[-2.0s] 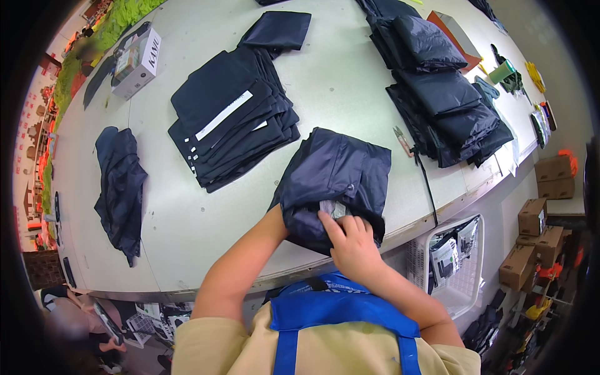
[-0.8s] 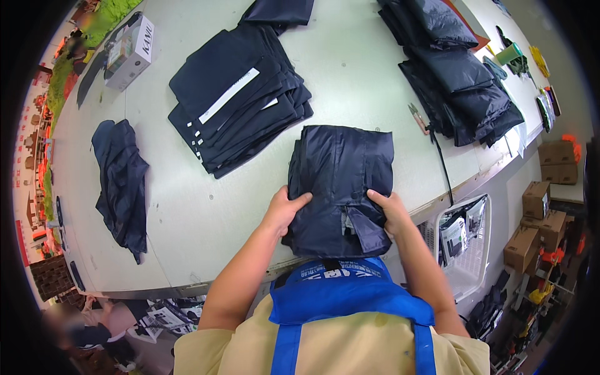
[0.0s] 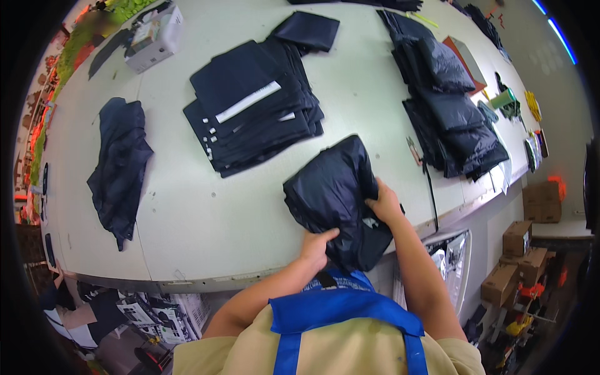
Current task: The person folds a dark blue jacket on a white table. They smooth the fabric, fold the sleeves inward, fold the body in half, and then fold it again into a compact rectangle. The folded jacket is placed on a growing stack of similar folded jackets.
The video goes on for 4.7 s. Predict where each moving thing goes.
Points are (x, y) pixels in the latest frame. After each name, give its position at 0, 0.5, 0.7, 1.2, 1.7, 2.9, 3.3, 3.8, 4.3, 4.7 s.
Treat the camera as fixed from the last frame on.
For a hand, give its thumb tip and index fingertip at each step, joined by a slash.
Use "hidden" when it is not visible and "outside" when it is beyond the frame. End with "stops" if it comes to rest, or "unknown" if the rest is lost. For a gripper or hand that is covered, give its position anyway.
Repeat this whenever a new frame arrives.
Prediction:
dark blue folded jacket: (340, 202) (332, 214) (334, 212) (327, 219) (326, 239) (318, 224) (342, 251) (355, 237) (355, 228) (342, 231)
dark blue packaging pouch: (234, 84) (234, 84) (234, 84) (234, 84) (234, 84) (253, 178) (296, 175) (332, 166) (340, 165) (335, 186)
left hand: (339, 231)/(330, 218) (337, 241)/(340, 238) (340, 241)/(343, 237) (291, 208)/(301, 205) (284, 186)/(288, 174) (263, 225)/(273, 209) (287, 257)/(269, 233) (294, 240)/(298, 219) (305, 228)/(299, 207) (316, 264)/(317, 245)
right hand: (368, 203)/(373, 182) (330, 261)/(350, 206) (335, 256)/(353, 208) (353, 247)/(355, 219) (359, 266)/(358, 236) (340, 242)/(346, 215) (329, 236)/(332, 211) (341, 209)/(339, 194) (344, 200)/(344, 192) (346, 197)/(346, 187)

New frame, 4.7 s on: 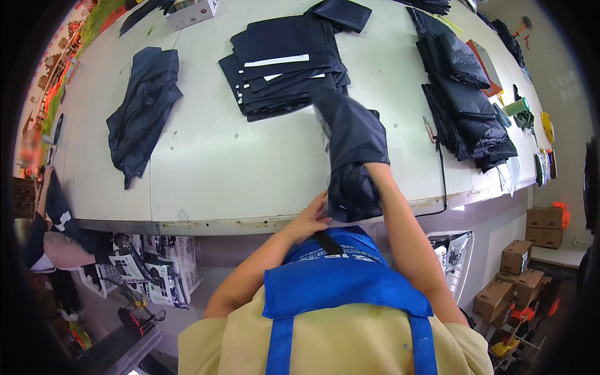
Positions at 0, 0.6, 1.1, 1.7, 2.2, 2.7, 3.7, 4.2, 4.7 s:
dark blue folded jacket: (355, 190) (352, 197) (348, 198) (358, 214) (312, 167) (316, 151) (333, 173) (333, 184) (331, 182)
dark blue packaging pouch: (354, 141) (341, 143) (338, 141) (343, 158) (349, 156) (341, 172) (341, 163) (346, 166) (349, 175)
left hand: (327, 216)/(330, 198) (340, 197)/(332, 178) (336, 197)/(329, 178) (335, 211)/(314, 184) (300, 148)/(295, 144) (322, 152)/(314, 152) (331, 174)/(330, 174) (320, 146)/(317, 143) (306, 186)/(301, 182)
right hand: (363, 156)/(364, 148) (363, 172)/(358, 157) (333, 161)/(334, 145) (369, 191)/(377, 179) (358, 208)/(357, 214) (323, 131)/(332, 118) (331, 143)/(332, 136) (329, 152)/(331, 141) (337, 166)/(340, 149)

